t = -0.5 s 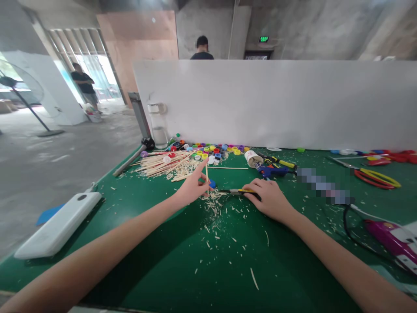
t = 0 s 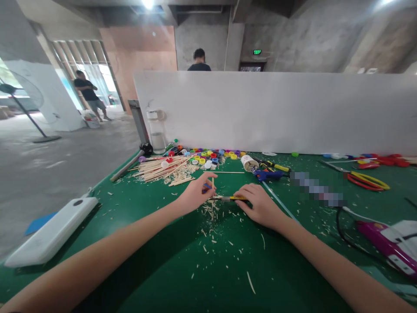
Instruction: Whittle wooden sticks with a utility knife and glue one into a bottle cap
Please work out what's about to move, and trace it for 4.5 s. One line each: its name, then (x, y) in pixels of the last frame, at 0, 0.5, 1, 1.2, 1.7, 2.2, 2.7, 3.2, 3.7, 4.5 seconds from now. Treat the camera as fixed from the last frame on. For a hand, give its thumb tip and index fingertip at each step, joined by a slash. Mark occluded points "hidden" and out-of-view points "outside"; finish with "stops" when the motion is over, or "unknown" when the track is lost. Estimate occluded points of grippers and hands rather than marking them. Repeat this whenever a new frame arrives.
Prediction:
right hand: (238, 200)/(234, 198) (235, 199)/(231, 198) (234, 197)/(232, 196) (233, 199)/(231, 198) (232, 200)/(232, 199) (234, 200)/(233, 199) (234, 198)/(233, 197) (232, 200)/(232, 199) stops

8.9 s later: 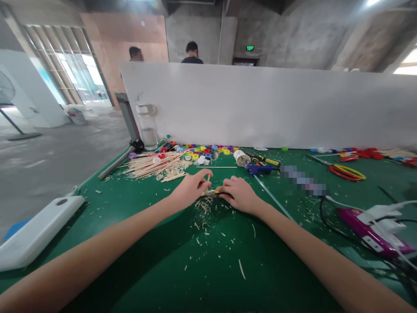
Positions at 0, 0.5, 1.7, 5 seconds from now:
short wooden stick: (208, 180) (204, 177) (208, 180) (220, 170)
yellow utility knife: (218, 192) (219, 189) (219, 190) (233, 184)
left hand: (209, 183)/(212, 178) (208, 182)/(205, 178) (210, 183)/(211, 177) (221, 169)/(223, 169)
right hand: (220, 195)/(218, 193) (222, 192)/(219, 189) (220, 193)/(218, 191) (234, 186)/(232, 182)

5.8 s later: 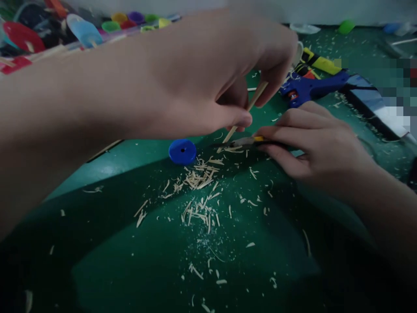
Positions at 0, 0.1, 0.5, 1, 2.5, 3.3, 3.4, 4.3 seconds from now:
short wooden stick: (245, 113) (244, 118) (236, 121) (242, 113) hidden hidden hidden (220, 133)
yellow utility knife: (259, 140) (253, 141) (260, 144) (264, 141) (252, 143) (268, 140) stops
left hand: (260, 109)/(262, 97) (254, 113)/(259, 109) (252, 118)/(264, 113) (242, 113)/(259, 111) (233, 121)/(256, 127) (245, 102)/(244, 113) (246, 105)/(247, 112) (256, 98)/(218, 108)
right hand: (263, 144)/(254, 139) (259, 148)/(250, 142) (267, 149)/(254, 145) (268, 146)/(258, 141) (256, 146)/(246, 141) (268, 145)/(261, 142) (266, 145)/(257, 142) (271, 148)/(264, 141)

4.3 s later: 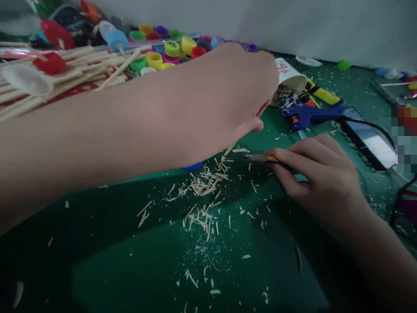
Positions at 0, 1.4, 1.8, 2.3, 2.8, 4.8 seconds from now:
yellow utility knife: (271, 159) (276, 155) (267, 157) (266, 160) (263, 157) (278, 178)
yellow-green bottle cap: hidden outside outside outside outside (371, 69)
left hand: (268, 123)/(230, 125) (246, 127)/(234, 137) (238, 133)/(236, 142) (259, 130)/(232, 134) (249, 130)/(240, 137) (241, 145)/(234, 146)
right hand: (273, 166)/(267, 159) (274, 162)/(264, 154) (270, 162)/(260, 156) (269, 164)/(262, 157) (264, 163)/(256, 155) (371, 44)/(377, 57)

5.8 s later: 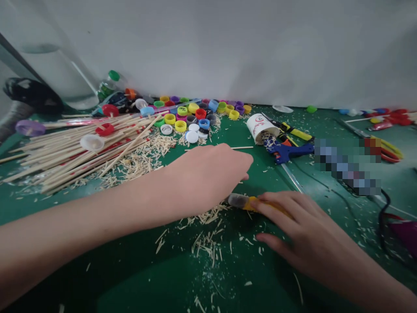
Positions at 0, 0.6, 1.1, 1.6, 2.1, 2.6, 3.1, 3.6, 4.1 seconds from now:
yellow utility knife: (261, 205) (246, 194) (246, 192) (245, 191) (251, 193) (247, 194) (251, 194) (248, 191) (251, 193)
left hand: (236, 178)/(229, 180) (238, 172)/(227, 180) (246, 176)/(234, 187) (242, 179)/(235, 187) (244, 175)/(226, 180) (245, 181)/(230, 191) (247, 176)/(221, 180) (249, 182)/(229, 189) (247, 175)/(217, 179)
right hand: (264, 226)/(255, 204) (254, 199)/(246, 190) (254, 197)/(248, 189) (252, 195)/(243, 188) (260, 198)/(252, 190) (255, 196)/(245, 190) (259, 199)/(251, 193) (255, 195)/(246, 189) (257, 198)/(250, 191)

